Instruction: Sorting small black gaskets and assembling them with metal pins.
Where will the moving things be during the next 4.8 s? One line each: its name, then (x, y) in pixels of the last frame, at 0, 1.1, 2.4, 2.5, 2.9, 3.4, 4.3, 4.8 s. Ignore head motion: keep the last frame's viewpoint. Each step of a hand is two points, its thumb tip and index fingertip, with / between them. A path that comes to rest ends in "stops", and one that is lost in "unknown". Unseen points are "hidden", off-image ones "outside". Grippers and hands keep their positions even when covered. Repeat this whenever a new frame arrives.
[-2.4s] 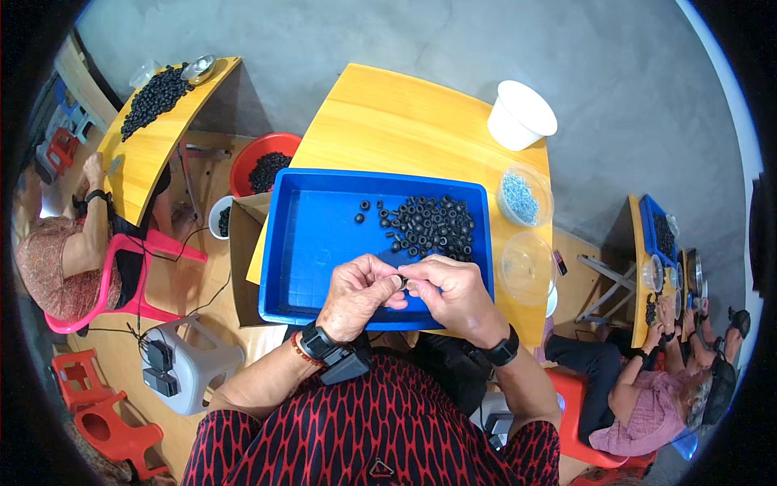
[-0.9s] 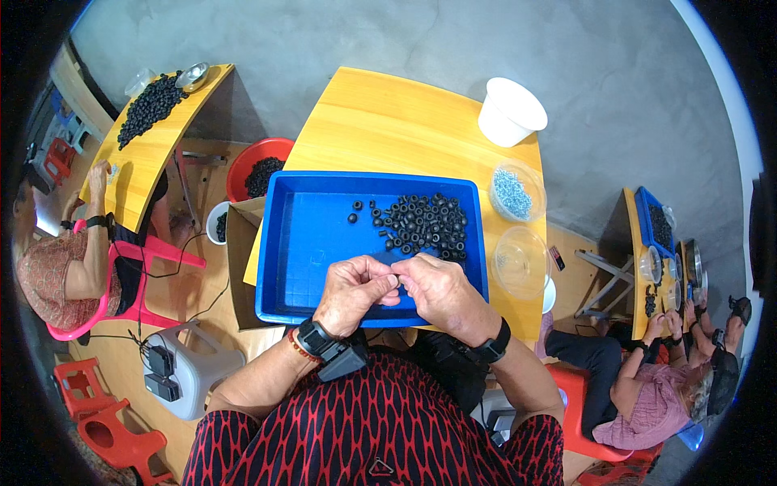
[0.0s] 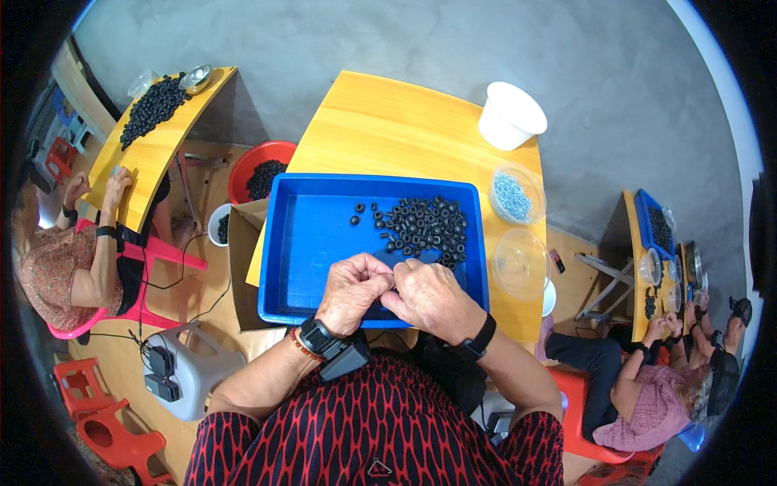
round black gasket: hidden (393, 282) (323, 252) (245, 232) hidden hidden hidden hidden
round black gasket: hidden (439, 264) (439, 264) (439, 264) (434, 268) (405, 280) (399, 284) (401, 286)
left hand: (392, 276)/(388, 275) (393, 285)/(389, 286) (319, 252)/(317, 240) (242, 235)/(244, 225) (233, 269)/(237, 268) (254, 251)/(259, 242) (393, 279)/(392, 278) (397, 283)/(395, 280)
right hand: (387, 297)/(403, 281) (395, 290)/(404, 286) (471, 261)/(469, 247) (464, 264)/(458, 251) (439, 270)/(440, 267) (410, 290)/(408, 277) (510, 265)/(506, 264) (512, 267)/(512, 267)

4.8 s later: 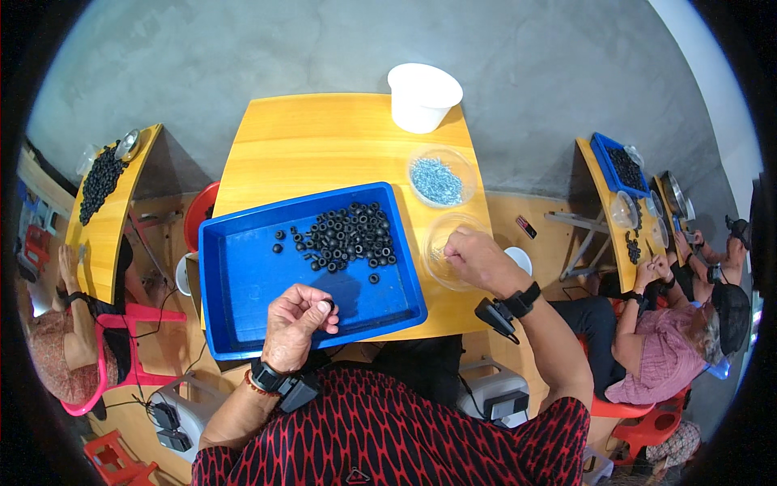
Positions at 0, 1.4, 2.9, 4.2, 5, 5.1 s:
round black gasket: (329, 305) (312, 294) (294, 286) (308, 293) stops
left hand: (325, 302)/(325, 299) (308, 296)/(314, 287) (288, 287)/(296, 280) (301, 292)/(307, 284) stops
right hand: (455, 255)/(455, 254) (324, 291)/(319, 285) (371, 270)/(356, 260) (335, 287)/(335, 282) (322, 289)/(313, 283) (323, 289)/(313, 282)

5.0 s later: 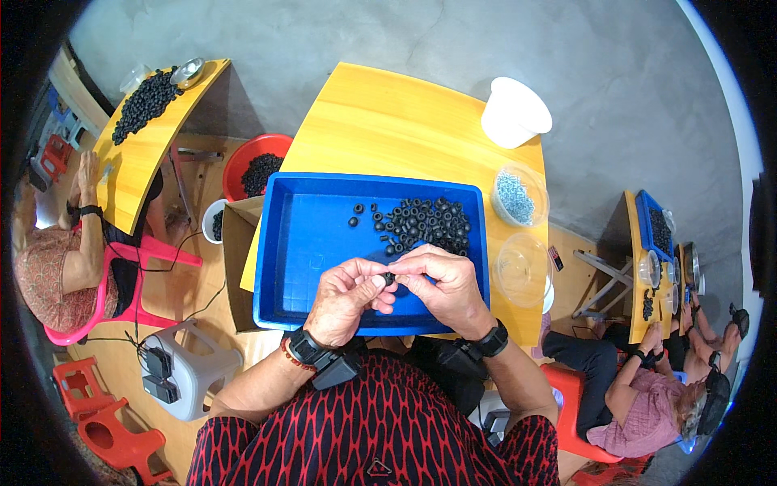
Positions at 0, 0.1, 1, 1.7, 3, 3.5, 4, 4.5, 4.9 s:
round black gasket: (387, 278) (389, 278) (384, 282) (388, 277) (394, 280) (392, 283) (360, 272) (223, 259) hidden
left hand: (379, 277)/(385, 271) (379, 277)/(385, 271) (383, 280)/(383, 275) (381, 277)/(383, 274) (387, 280)/(390, 280) (389, 287)/(387, 290) (358, 276)/(358, 274) (220, 264)/(217, 261) (233, 254)/(230, 241)
right hand: (401, 276)/(396, 268) (402, 276)/(396, 267) (400, 277)/(392, 272) (406, 280)/(389, 255) (387, 296)/(408, 283) (389, 298)/(403, 288) (442, 262)/(443, 251) (423, 282)/(424, 275) (416, 291)/(414, 276)

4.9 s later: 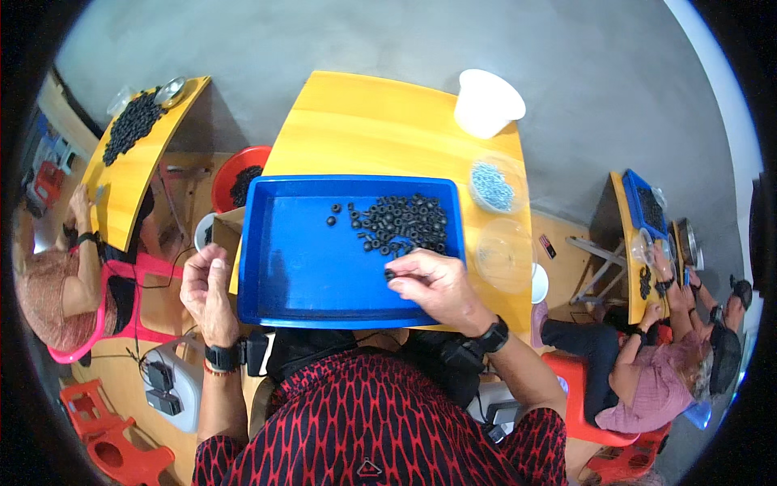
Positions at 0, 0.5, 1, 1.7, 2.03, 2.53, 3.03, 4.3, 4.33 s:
small metal pin: hidden hidden hidden hidden (465, 255) (437, 256) (411, 271) hidden hidden
left hand: (219, 260)/(216, 249) (374, 289)/(381, 284) (375, 268)/(378, 264) (380, 275)/(384, 268) stops
right hand: (394, 284)/(391, 268) (394, 302)/(390, 281) (498, 248)/(493, 241) (496, 249)/(498, 245) (469, 260)/(476, 252) (440, 261)/(447, 251) (422, 272)/(421, 265) (403, 283)/(398, 276) (402, 282)/(397, 275)

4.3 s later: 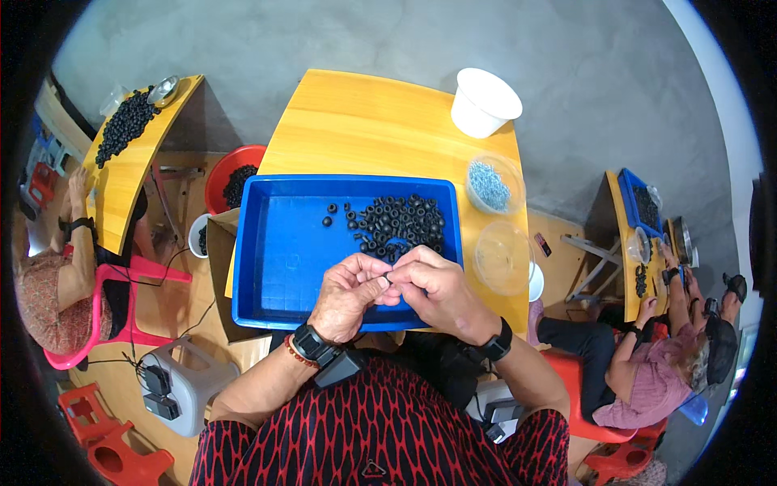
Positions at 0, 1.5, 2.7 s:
round black gasket: (387, 279) (356, 266) (382, 275)
left hand: (383, 277)/(386, 267) (352, 267)/(354, 258) (378, 275)/(381, 267)
right hand: (402, 284)/(396, 277) (419, 270)/(421, 267) (395, 269)/(386, 264)

